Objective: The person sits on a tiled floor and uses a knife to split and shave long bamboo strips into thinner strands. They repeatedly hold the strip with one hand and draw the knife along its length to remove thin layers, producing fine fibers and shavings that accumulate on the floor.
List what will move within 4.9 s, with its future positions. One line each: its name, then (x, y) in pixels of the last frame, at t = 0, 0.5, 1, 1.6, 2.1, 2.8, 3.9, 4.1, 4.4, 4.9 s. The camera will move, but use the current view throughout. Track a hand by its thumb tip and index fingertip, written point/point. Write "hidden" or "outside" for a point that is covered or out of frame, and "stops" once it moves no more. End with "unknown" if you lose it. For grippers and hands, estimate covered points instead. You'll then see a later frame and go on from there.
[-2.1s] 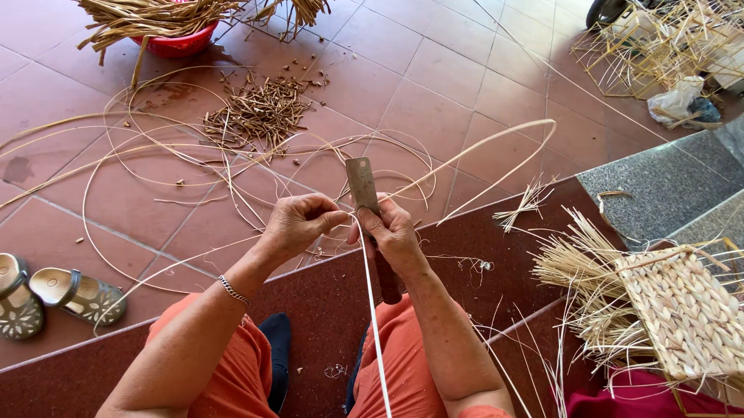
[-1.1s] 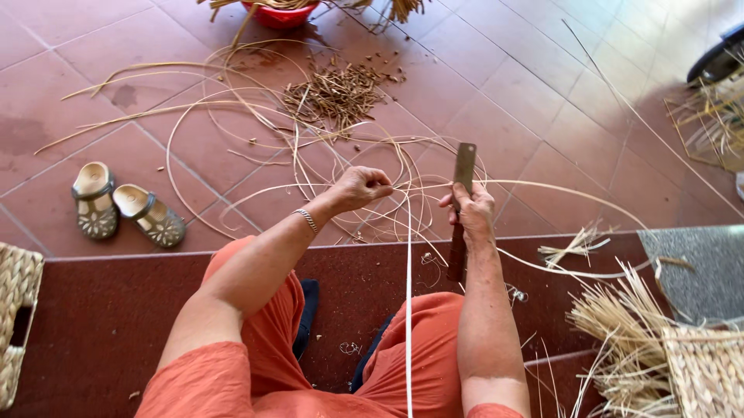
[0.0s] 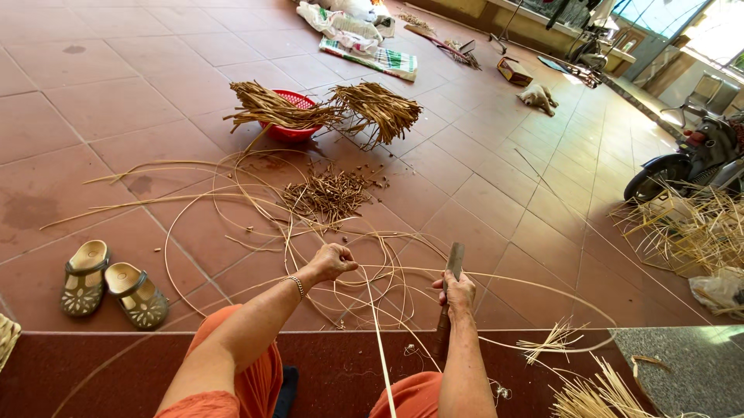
wooden-handled knife: (449, 300) (413, 296) (405, 306) (366, 405) (396, 359) (436, 290) (442, 288) (448, 286) stops
long bamboo strip: (418, 271) (413, 254) (408, 277) (404, 405) (439, 359) (418, 265) (413, 258) (417, 255) (417, 248) (406, 254)
short split-off bamboo strip: hidden hidden hidden hidden (329, 411) (379, 367) (359, 375) (327, 384) (318, 380) (269, 367)
left hand: (370, 263)/(364, 261) (386, 255)/(386, 261) (387, 280)/(381, 283) (347, 377)/(347, 356) (348, 345)/(351, 322) (362, 289)/(335, 276) (346, 269)/(351, 268) (338, 268)/(330, 282) (336, 240)/(324, 265) (294, 204)/(284, 248)
right hand: (443, 250)/(437, 254) (406, 261)/(395, 253) (398, 289)/(390, 280) (370, 412)/(362, 383) (390, 378)/(377, 362) (435, 276)/(432, 272) (441, 263)/(440, 260) (448, 261)/(447, 259) (452, 264)/(450, 263) (446, 267)/(445, 261)

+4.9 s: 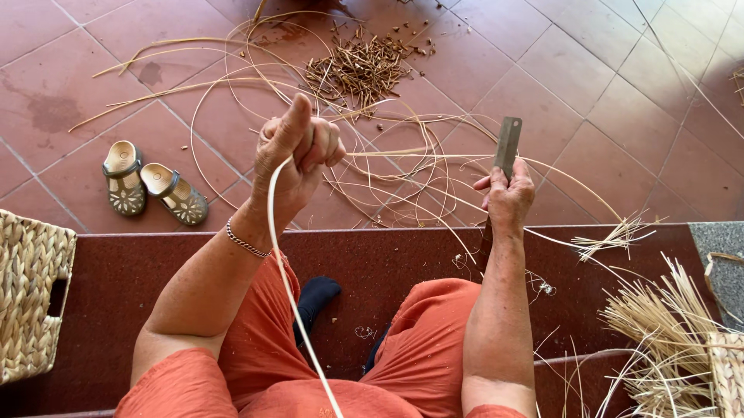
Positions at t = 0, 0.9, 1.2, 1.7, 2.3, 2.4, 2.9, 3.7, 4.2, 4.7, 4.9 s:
wooden-handled knife: (499, 188) (445, 206) (443, 212) (447, 215) (437, 199) (436, 201) (441, 212) (422, 179) (457, 201) stops
long bamboo strip: (448, 156) (465, 174) (455, 176) (434, 171) (442, 181) (445, 177) (427, 171) (427, 173) (418, 129) (456, 135) (461, 140)
short split-off bamboo strip: (288, 290) (295, 336) (295, 336) (295, 336) (295, 336) (295, 336) (295, 336) (295, 336) (295, 336) (295, 336) (319, 288)
left hand: (289, 101)/(290, 159) (421, 179)/(419, 158) (417, 178)/(410, 177) (417, 179)/(416, 176) (415, 197)/(414, 200) (414, 199)/(413, 202) (395, 174)/(395, 177) (409, 173)/(405, 175) (372, 146)/(375, 149) (328, 286)/(375, 265) outside/(318, 406)
right hand: (498, 164)/(497, 157) (440, 187)/(434, 179) (433, 193)/(436, 178) (436, 192)/(434, 178) (427, 187)/(428, 179) (431, 185)/(432, 178) (438, 187)/(433, 168) (417, 170)/(421, 162) (444, 173)/(446, 168) stops

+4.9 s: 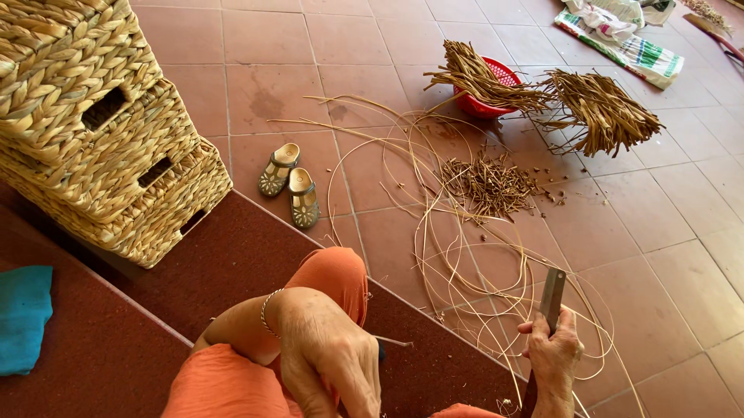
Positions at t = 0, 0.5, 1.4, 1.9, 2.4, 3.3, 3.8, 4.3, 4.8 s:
wooden-handled knife: (541, 340) (533, 338) (515, 333) (484, 340) (531, 356) (506, 345) (533, 352) (544, 359) (553, 361)
long bamboo strip: (570, 290) (566, 292) (511, 238) (509, 287) (518, 291) (512, 288) (523, 289) (519, 286) (508, 278)
short split-off bamboo strip: (381, 339) (549, 334) (502, 353) (473, 364) stops
left hand: outside (463, 317)/(480, 314) (468, 232)/(470, 231) (472, 284)/(476, 281) (447, 266)/(449, 264) (482, 284)/(487, 284) (464, 272)/(467, 274) (435, 256)/(439, 255) (391, 225)/(398, 222)
right hand: (537, 313)/(543, 307) (528, 305)/(530, 296) (529, 307)/(523, 307) (499, 307)/(502, 285) (553, 324)/(558, 307) (523, 306)/(529, 292) (554, 317)/(560, 301) (567, 325)/(573, 310) (579, 330)/(588, 322)

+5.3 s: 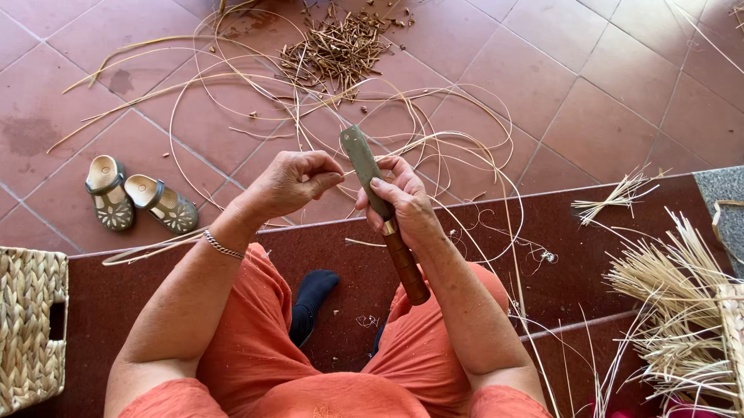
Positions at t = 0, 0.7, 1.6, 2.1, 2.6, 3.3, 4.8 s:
wooden-handled knife: (385, 216) (438, 196) (387, 215) (439, 198) (453, 200) (462, 200) (447, 205)
left hand: (339, 180)/(342, 177) (279, 178)/(281, 173) (358, 174)/(363, 167) (329, 175)/(330, 174) (304, 173)/(307, 171) (278, 166)/(283, 164) (329, 182)/(335, 176)
right hand: (377, 179)/(376, 165) (441, 157)/(444, 143) (384, 179)/(384, 165) (440, 161)/(442, 147) (460, 162)/(465, 148) (468, 163)/(462, 143) (451, 169)/(455, 160)

